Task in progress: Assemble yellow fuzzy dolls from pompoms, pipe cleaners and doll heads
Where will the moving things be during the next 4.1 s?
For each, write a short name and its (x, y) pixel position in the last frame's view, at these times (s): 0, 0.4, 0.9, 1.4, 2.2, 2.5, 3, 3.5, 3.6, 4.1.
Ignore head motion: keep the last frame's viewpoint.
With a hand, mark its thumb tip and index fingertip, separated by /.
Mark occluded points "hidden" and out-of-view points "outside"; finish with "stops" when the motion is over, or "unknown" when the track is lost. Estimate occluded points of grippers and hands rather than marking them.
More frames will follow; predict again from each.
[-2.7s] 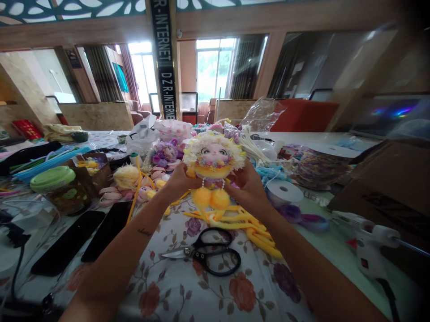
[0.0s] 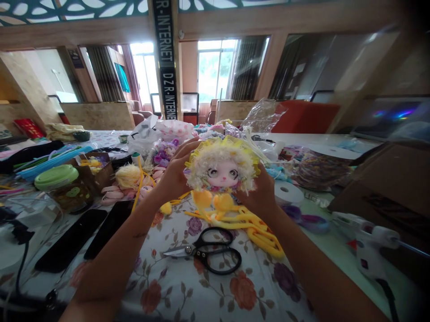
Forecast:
doll head with blond hair and yellow trim: (222, 166) (221, 164) (223, 165) (222, 166) (220, 163) (218, 167) (213, 172) (212, 166) stops
left hand: (212, 187)/(215, 154) (213, 190)/(215, 158) (213, 189)/(214, 154) (214, 190)/(215, 154) (212, 192)/(214, 155) (211, 190)/(211, 154) (209, 190)/(207, 166) stops
right hand: (229, 182)/(238, 160) (225, 182)/(236, 160) (228, 183)/(238, 163) (229, 182)/(236, 162) (225, 184)/(234, 162) (224, 182)/(232, 162) (218, 186)/(225, 170) (217, 181)/(218, 169) stops

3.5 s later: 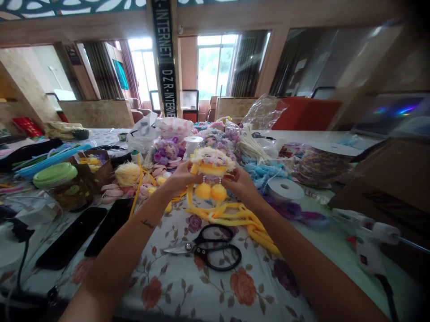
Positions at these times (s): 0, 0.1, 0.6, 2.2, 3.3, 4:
doll head with blond hair and yellow trim: (212, 164) (212, 165) (211, 165) (206, 167) (189, 173) hidden
right hand: (217, 179)/(218, 167) (218, 177)/(219, 164) (217, 177)/(219, 168) (218, 175)/(220, 172) (214, 185)/(217, 176) unknown

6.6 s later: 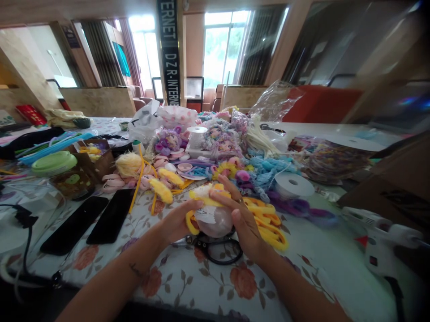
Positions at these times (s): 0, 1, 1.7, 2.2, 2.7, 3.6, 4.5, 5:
doll head with blond hair and yellow trim: (212, 209) (212, 208) (189, 181) (202, 191) stops
white hot glue gun: (381, 236) (381, 236) (381, 236) (381, 236) (269, 246) (243, 242) (245, 241) (246, 241)
left hand: (202, 202)/(213, 199) (208, 205)/(213, 200) (183, 178)/(186, 172) (199, 193)/(199, 181) (199, 196)/(199, 181) (202, 203)/(199, 180) stops
right hand: (234, 209)/(212, 194) (230, 215)/(209, 200) (331, 210)/(329, 202) (355, 239)/(389, 255) (247, 256)/(255, 287) (222, 248)/(218, 270) (222, 250)/(222, 283) (225, 250)/(223, 285)

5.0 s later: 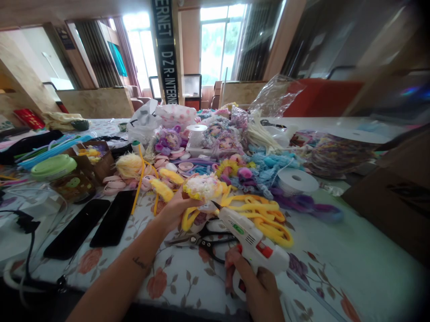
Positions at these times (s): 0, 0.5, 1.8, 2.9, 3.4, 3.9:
doll head with blond hair and yellow trim: (203, 192) (204, 193) (203, 192) (199, 186) stops
white hot glue gun: (254, 241) (257, 243) (256, 243) (350, 252) (409, 227) (371, 228)
left hand: (204, 201)/(201, 179) (205, 202)/(202, 179) (204, 200)/(202, 182) (195, 191)/(195, 180) (195, 189)/(198, 183) (193, 189)/(193, 182)
right hand: (230, 250)/(230, 285) (231, 250)/(229, 279) (231, 250)/(232, 285) (296, 248)/(282, 252) (370, 226)/(384, 251) unknown

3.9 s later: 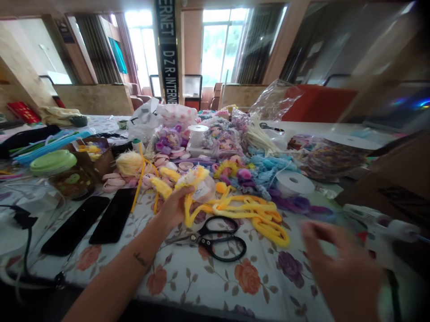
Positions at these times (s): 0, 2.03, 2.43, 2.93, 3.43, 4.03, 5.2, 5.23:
doll head with blond hair and yellow trim: (198, 185) (194, 185) (194, 185) (198, 187) (198, 188) (198, 191) (201, 194) (201, 194)
left hand: (195, 188)/(194, 182) (192, 182)/(192, 178) (193, 182)/(190, 171) (200, 187)/(196, 174) (203, 190)/(198, 174) (205, 195)/(203, 177) unknown

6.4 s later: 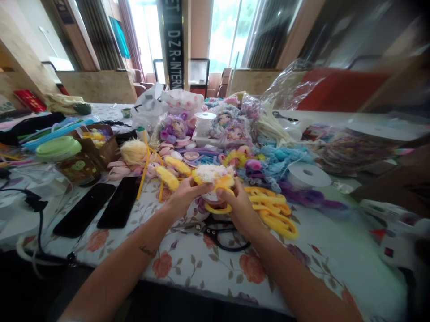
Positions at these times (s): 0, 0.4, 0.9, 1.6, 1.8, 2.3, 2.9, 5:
doll head with blond hair and yellow trim: (214, 182) (214, 181) (214, 181) (212, 181) (210, 180) (199, 169) (208, 174) (189, 160)
long fuzzy yellow strand: (267, 207) (267, 207) (267, 207) (267, 206) (267, 207) (271, 207) (264, 205) (258, 201)
left hand: (215, 184)/(217, 177) (214, 188)/(215, 179) (215, 187)/(217, 176) (215, 188)/(215, 176) (212, 186)/(214, 172) (206, 178)/(202, 166) (208, 180)/(207, 185) (184, 160)/(183, 157)
right hand: (218, 187)/(222, 175) (217, 189)/(222, 177) (218, 187)/(223, 175) (218, 187)/(220, 174) (216, 186)/(218, 173) (219, 191)/(220, 194) (206, 203)/(199, 198) (221, 227)/(227, 227)

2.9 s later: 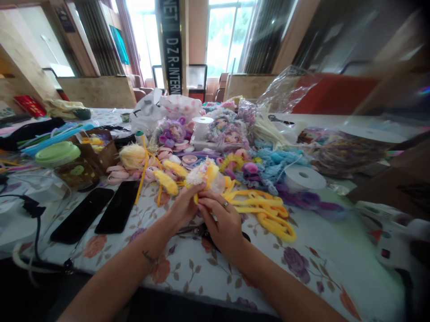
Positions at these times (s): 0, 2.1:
doll head with blond hair and yellow trim: (206, 178) (187, 164)
left hand: (205, 183)/(205, 189) (182, 165)/(181, 161)
right hand: (203, 207)/(196, 202) (219, 230)/(224, 230)

